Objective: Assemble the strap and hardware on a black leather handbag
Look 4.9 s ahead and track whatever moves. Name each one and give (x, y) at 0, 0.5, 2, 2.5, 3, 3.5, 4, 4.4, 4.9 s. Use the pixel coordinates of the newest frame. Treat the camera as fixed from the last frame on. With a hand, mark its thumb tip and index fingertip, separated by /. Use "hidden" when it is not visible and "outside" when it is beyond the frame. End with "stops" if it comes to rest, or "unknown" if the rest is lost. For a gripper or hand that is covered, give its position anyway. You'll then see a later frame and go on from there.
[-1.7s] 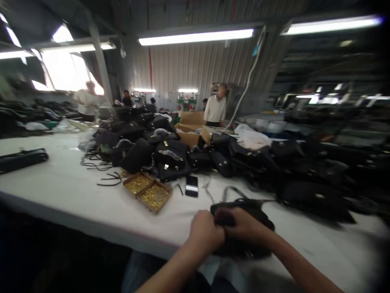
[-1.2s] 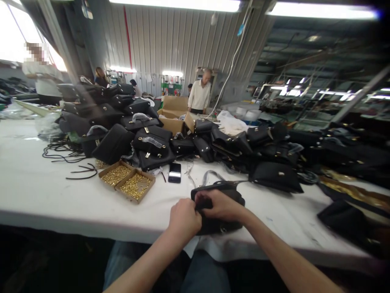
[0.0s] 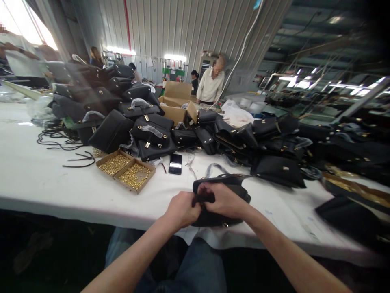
right hand: (207, 204)/(199, 196) (205, 205)/(200, 198) (206, 202)/(200, 203) stops

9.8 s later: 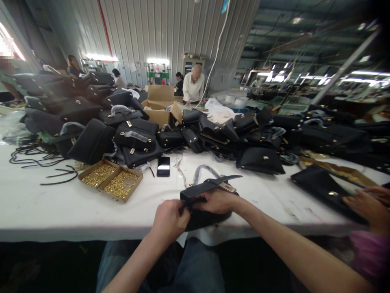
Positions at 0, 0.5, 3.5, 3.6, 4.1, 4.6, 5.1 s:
black leather handbag: (208, 205) (210, 206) hidden hidden hidden (189, 190) (191, 196)
small gold rivet: hidden hidden hidden hidden hidden (113, 167) (177, 192)
right hand: (195, 208)/(187, 206) (194, 209)/(187, 206) (96, 177)/(99, 177) (95, 174)/(98, 175) (91, 170)/(91, 171) (115, 165)/(113, 167) (182, 189)/(178, 192)

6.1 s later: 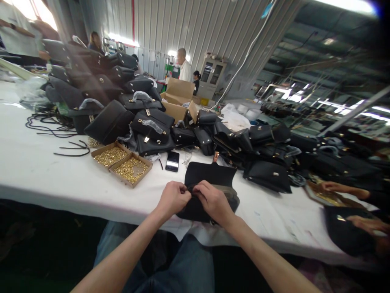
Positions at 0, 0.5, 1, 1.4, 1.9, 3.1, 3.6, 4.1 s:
black leather handbag: (209, 195) (210, 197) (209, 199) (209, 200) (209, 200) (203, 189) hidden hidden
left hand: (188, 194)/(184, 199) (188, 194)/(186, 200) (188, 195)/(185, 201) (188, 195)/(184, 201) (187, 196)/(185, 202) (184, 204)/(183, 199) unknown

